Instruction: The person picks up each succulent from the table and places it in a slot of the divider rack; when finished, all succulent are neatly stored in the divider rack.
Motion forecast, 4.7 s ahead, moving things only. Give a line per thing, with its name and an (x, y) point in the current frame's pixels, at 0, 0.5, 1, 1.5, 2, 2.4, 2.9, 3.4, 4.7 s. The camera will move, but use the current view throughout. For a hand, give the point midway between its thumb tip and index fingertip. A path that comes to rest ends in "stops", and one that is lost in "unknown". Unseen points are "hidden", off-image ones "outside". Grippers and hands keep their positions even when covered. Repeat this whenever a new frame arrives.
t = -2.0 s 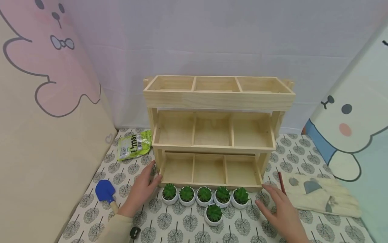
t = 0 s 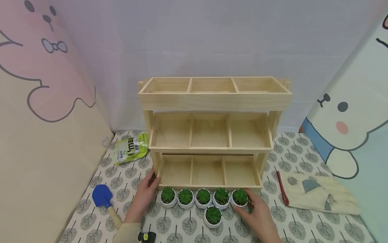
small succulent in white pot: (239, 199) (240, 199) (240, 199) (241, 199) (244, 195) (246, 188) (244, 181) (244, 175) (239, 169)
right hand: (236, 196) (237, 197) (238, 198) (240, 198) (242, 193) (245, 187) (244, 180) (243, 173) (238, 169)

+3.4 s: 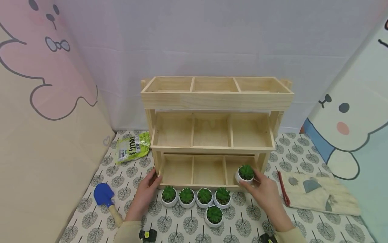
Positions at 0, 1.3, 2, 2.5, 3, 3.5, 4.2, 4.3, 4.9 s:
small succulent in white pot: (245, 175) (240, 169) stops
right hand: (245, 173) (239, 169) (239, 170) (240, 169) (242, 171) (243, 178) (239, 192) (238, 194) (227, 211)

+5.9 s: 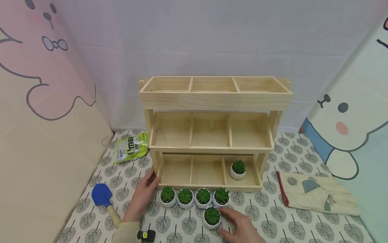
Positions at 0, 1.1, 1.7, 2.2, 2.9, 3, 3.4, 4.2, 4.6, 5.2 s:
small succulent in white pot: (212, 217) (203, 223) (203, 223) (204, 223) (206, 219) (206, 218) (207, 213) (210, 200) (210, 186) (211, 172)
right hand: (215, 220) (201, 222) (201, 222) (201, 222) (205, 218) (205, 218) (206, 212) (208, 199) (209, 186) (210, 173)

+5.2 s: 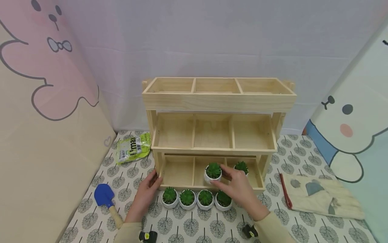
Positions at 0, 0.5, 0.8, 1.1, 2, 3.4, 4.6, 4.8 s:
small succulent in white pot: (213, 173) (208, 168) (207, 168) (206, 169) (207, 171) stops
right hand: (212, 174) (206, 168) (205, 167) (204, 168) (204, 171) (213, 173) (225, 193) (225, 197)

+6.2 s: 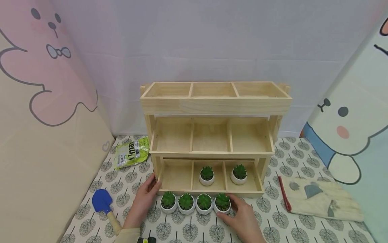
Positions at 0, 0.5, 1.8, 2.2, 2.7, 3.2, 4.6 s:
small succulent in white pot: (222, 204) (223, 204) (224, 206) (223, 203) (220, 196) (215, 187) (186, 170)
right hand: (219, 204) (219, 205) (221, 205) (221, 203) (218, 196) (214, 187) (183, 173)

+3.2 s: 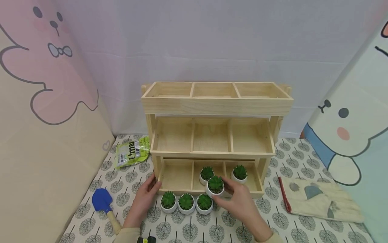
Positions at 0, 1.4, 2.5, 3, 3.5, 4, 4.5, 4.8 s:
small succulent in white pot: (215, 187) (186, 170) (172, 173) (174, 175) stops
right hand: (214, 187) (184, 173) (170, 171) (172, 174) (174, 175) (175, 176) (181, 179) (185, 186)

